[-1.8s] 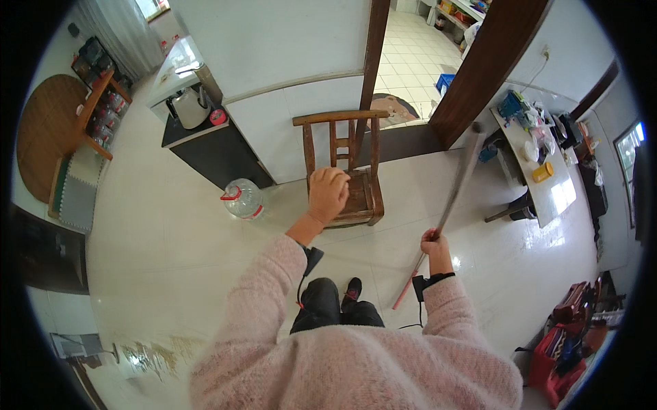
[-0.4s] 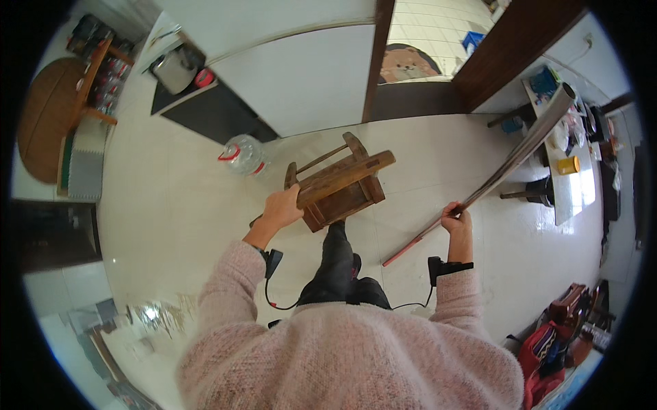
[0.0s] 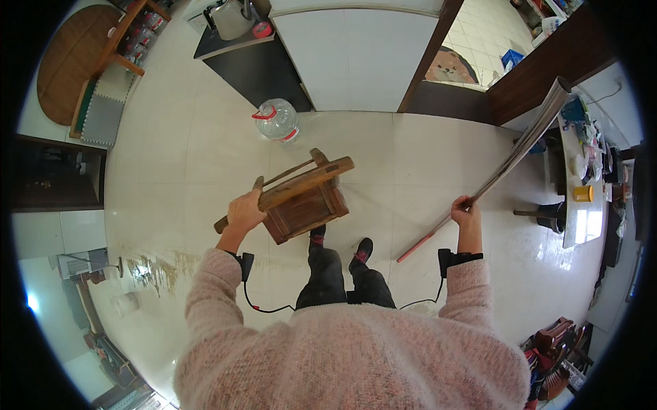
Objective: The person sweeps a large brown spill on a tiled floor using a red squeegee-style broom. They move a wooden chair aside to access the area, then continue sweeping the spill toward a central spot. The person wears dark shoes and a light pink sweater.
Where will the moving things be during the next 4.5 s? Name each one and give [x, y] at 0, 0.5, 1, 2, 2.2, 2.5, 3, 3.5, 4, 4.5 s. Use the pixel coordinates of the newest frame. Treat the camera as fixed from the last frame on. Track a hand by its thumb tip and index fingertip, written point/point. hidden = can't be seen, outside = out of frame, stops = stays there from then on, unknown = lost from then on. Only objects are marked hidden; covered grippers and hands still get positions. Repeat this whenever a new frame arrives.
wooden chair: [298, 200] [251, 196] [251, 189] [255, 192] [254, 189] [253, 188] [256, 188] [257, 187] [257, 188] [269, 192]
red squeegee broom with metal handle: [459, 210] [397, 199] [377, 151] [381, 219] [378, 177] [381, 212] [382, 218] [392, 210] [400, 223] [402, 227]
left hand: [263, 208]/[260, 195] [203, 198]/[201, 188] [202, 187]/[200, 177] [201, 197]/[198, 187] [199, 190]/[196, 180] [198, 183]/[197, 174] [200, 187]/[198, 178] [198, 185]/[196, 175] [201, 190]/[197, 178] [243, 177]/[237, 167]
right hand: [470, 196]/[470, 196] [399, 185]/[398, 188] [375, 145]/[374, 150] [380, 227]/[384, 217] [375, 177]/[378, 170] [380, 220]/[386, 209] [382, 226]/[388, 219] [390, 214]/[396, 205] [395, 227]/[401, 216] [402, 236]/[408, 226]

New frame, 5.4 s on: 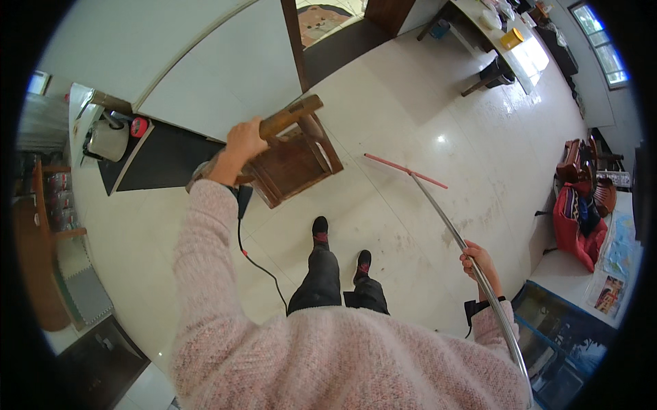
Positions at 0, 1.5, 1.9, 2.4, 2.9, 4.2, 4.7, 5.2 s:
wooden chair: [284, 152] [261, 138] stops
red squeegee broom with metal handle: [459, 240] [420, 183] [412, 151] [433, 188] [417, 159] [417, 142] [417, 139] [438, 175]
left hand: [261, 140]/[258, 122] [427, 240]/[420, 250] [459, 210]/[455, 221] [482, 247]/[484, 257] [456, 213]/[458, 221] [470, 201]/[476, 206] [464, 190]/[468, 196] [491, 237]/[493, 242]
right hand: [466, 250]/[464, 241] [405, 180]/[405, 181] [406, 162]/[409, 163] [450, 216]/[450, 213] [415, 168]/[419, 170] [435, 169]/[432, 163] [421, 154]/[422, 154] [460, 204]/[457, 200]

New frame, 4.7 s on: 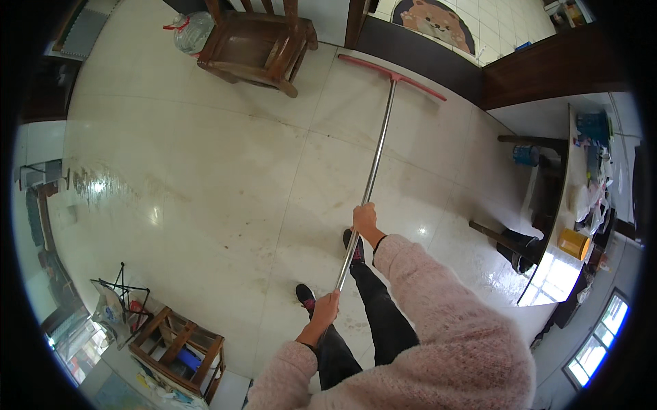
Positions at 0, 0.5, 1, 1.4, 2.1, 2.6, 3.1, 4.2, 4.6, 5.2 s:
red squeegee broom with metal handle: [368, 193] [347, 247] [383, 244] [443, 219] [421, 240] [438, 226] [417, 245] [454, 262] [473, 236] [461, 244]
left hand: [337, 290]/[335, 300] [310, 351]/[307, 355] [346, 333]/[339, 334] [421, 290]/[412, 289] [386, 322]/[376, 329] [414, 303]/[404, 309] [379, 329]/[370, 333] [416, 297]/[403, 297] [437, 252]/[436, 245] [424, 270]/[420, 264]
right hand: [355, 210]/[357, 212] [331, 293]/[334, 286] [367, 254]/[371, 257] [420, 229]/[424, 229] [398, 255]/[399, 257] [425, 239]/[427, 239] [394, 268]/[398, 266] [446, 259]/[447, 262] [474, 228]/[473, 230] [456, 236]/[454, 238]

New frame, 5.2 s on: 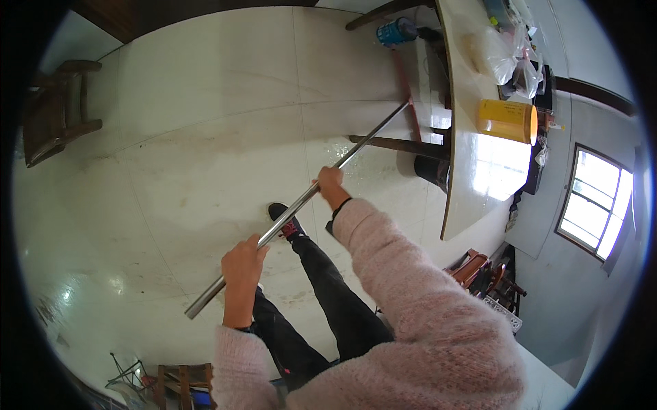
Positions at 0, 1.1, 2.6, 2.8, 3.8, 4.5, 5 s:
red squeegee broom with metal handle: [323, 180] [286, 200] [280, 207] [272, 266] [265, 278] [261, 302] [266, 196]
left hand: [266, 249]/[256, 243] [227, 292]/[216, 293] [277, 324]/[271, 324] [275, 372]/[272, 375] [289, 371]/[289, 373] [276, 395]/[275, 399] [269, 300]/[267, 302]
right hand: [324, 168]/[325, 170] [276, 197]/[281, 200] [280, 236]/[281, 230] [276, 308]/[274, 304] [283, 325]/[280, 316] [261, 336]/[264, 334] [256, 214]/[263, 213]

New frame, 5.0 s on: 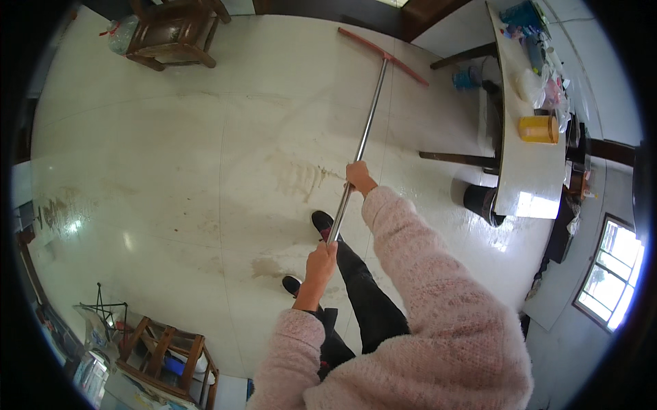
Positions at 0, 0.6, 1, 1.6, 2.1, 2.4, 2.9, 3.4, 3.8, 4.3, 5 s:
red squeegee broom with metal handle: [359, 159] [297, 289] [299, 248] [277, 250] [258, 252] [253, 250] [267, 225] [271, 211] [239, 250] [235, 182] [226, 272]
left hand: [333, 247]/[325, 254] [261, 379]/[256, 385] [253, 338]/[246, 343] [219, 348]/[213, 353] [205, 340]/[201, 344] [197, 336]/[192, 339] [204, 320]/[198, 325] [209, 300]/[204, 306] [188, 337]/[185, 341] [213, 283]/[215, 291] [211, 367]/[212, 373]
right hand: [339, 178]/[344, 181] [276, 339]/[278, 333] [279, 271]/[279, 272] [247, 302]/[252, 296] [238, 297]/[240, 289] [232, 275]/[233, 277] [240, 256]/[243, 260] [248, 237]/[248, 242] [212, 281]/[216, 285] [229, 211]/[232, 214] [218, 314]/[221, 312]

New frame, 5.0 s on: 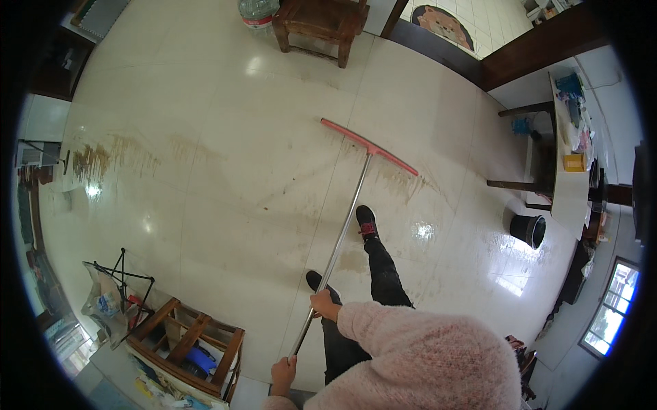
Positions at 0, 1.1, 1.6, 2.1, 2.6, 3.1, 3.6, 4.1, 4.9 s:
red squeegee broom with metal handle: [335, 254] [335, 250] [304, 179] [284, 216] [285, 179] [261, 181] [250, 230] [299, 172] [275, 242]
left hand: [295, 358]/[288, 365] [299, 346]/[295, 355] [272, 269]/[270, 280] [244, 322]/[242, 334] [230, 252]/[225, 261] [224, 269]/[226, 284] [223, 333]/[224, 343] [253, 259]/[250, 271] [231, 337]/[231, 346]
right hand: [308, 300]/[312, 298] [318, 300]/[320, 298] [292, 216]/[295, 216] [269, 280]/[270, 275] [275, 203]/[272, 210] [255, 223]/[257, 227] [235, 274]/[242, 278] [281, 210]/[286, 212] [254, 291]/[257, 291]

